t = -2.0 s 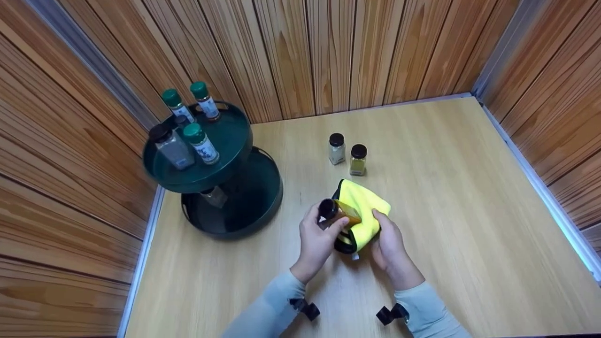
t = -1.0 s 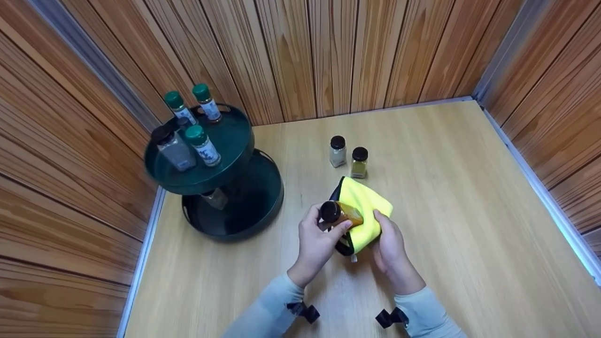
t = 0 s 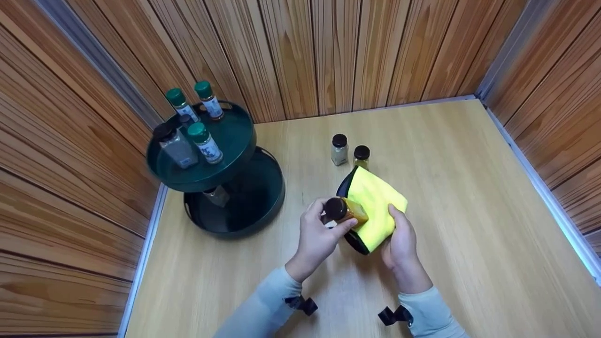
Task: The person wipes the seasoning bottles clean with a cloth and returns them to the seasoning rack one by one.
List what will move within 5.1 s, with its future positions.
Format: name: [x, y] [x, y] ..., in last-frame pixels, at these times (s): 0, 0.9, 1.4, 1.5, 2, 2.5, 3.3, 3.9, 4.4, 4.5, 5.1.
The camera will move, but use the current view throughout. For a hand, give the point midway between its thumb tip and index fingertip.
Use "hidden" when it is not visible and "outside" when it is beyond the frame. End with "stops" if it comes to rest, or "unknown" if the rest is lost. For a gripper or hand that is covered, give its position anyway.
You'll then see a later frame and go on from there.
black-capped bottle of orange spice: [345, 211] [338, 210] [314, 205] [309, 204] [282, 199] [260, 196] [240, 197] [233, 201] stops
left hand: [353, 212] [348, 211] [326, 206] [322, 205] [294, 199] [270, 193] [245, 190] [236, 192] stops

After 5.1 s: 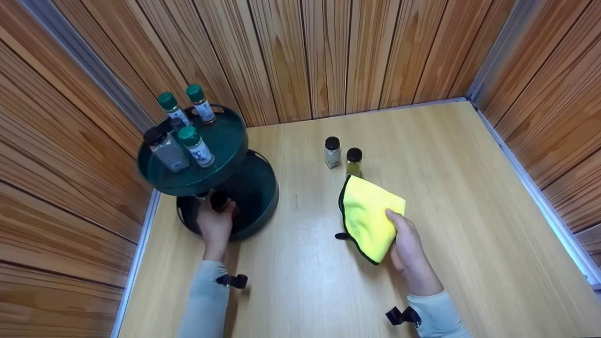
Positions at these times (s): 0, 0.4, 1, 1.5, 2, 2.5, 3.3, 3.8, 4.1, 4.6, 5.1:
left hand: [226, 196] [226, 196] [223, 195] [243, 190] [267, 184] [292, 175] [313, 161] [320, 155] [323, 152] [332, 150] [337, 150]

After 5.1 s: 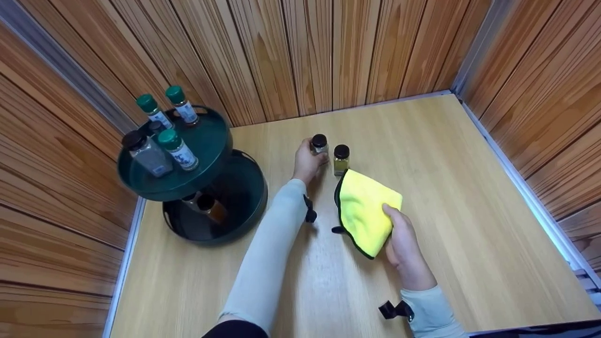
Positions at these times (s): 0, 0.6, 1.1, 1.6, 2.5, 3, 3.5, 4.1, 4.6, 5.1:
yellow cloth with black trim: [366, 211] [363, 210] [366, 208] [366, 209] [360, 198] [346, 201] [332, 202] [317, 212] [325, 207] [321, 222]
black-capped bottle of white seasoning: [319, 148] [308, 150] [308, 158] [311, 189] [323, 217] [325, 219] [323, 219] hidden hidden hidden
left hand: [325, 148] [315, 150] [315, 160] [320, 192] [333, 218] [335, 220] [335, 217] [330, 217] [334, 217] [337, 219]
right hand: [384, 205] [381, 203] [382, 202] [383, 203] [373, 197] [355, 201] [338, 206] [326, 224] [335, 215] [334, 232]

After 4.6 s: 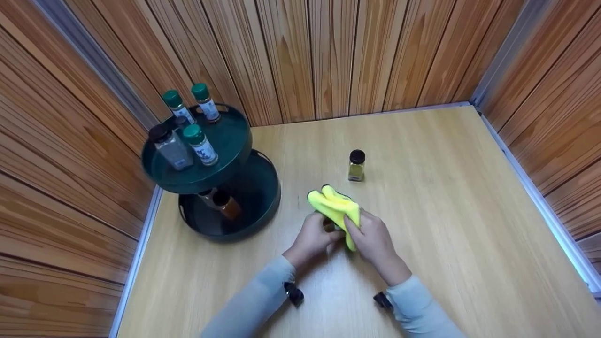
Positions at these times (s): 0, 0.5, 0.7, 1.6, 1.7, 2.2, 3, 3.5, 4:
yellow cloth with black trim: [338, 210] [334, 225] [349, 216] [335, 215] [338, 210] [355, 211] [358, 205] [357, 211] [357, 213]
right hand: [348, 219] [347, 236] [359, 228] [349, 224] [351, 220] [364, 214] [371, 201] [368, 209] [366, 213]

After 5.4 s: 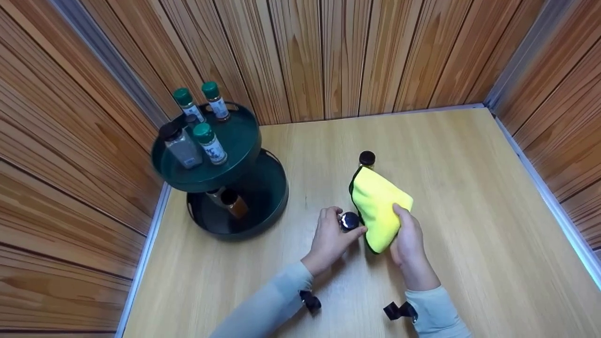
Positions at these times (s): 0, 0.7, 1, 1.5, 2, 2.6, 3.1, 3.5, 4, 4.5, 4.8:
yellow cloth with black trim: [379, 206] [368, 206] [362, 211] [362, 206] [365, 211] [368, 210] [365, 217] [369, 214] [371, 211] [379, 212] [381, 210]
right hand: [395, 203] [380, 206] [373, 214] [374, 208] [374, 212] [378, 210] [374, 217] [379, 212] [382, 208] [394, 207] [396, 206]

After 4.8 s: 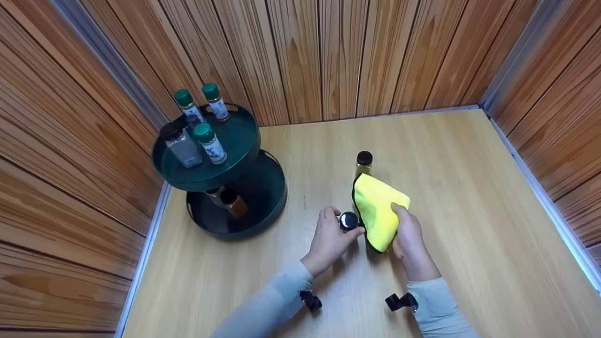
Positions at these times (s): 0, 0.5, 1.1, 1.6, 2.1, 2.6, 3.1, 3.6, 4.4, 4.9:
yellow cloth with black trim: [378, 208] [370, 206] [363, 210] [361, 214] [363, 214] [363, 215] [374, 206] [383, 205] [371, 207] [361, 215]
right hand: [393, 205] [382, 206] [373, 209] [371, 212] [373, 214] [373, 215] [387, 203] [399, 200] [383, 208] [371, 217]

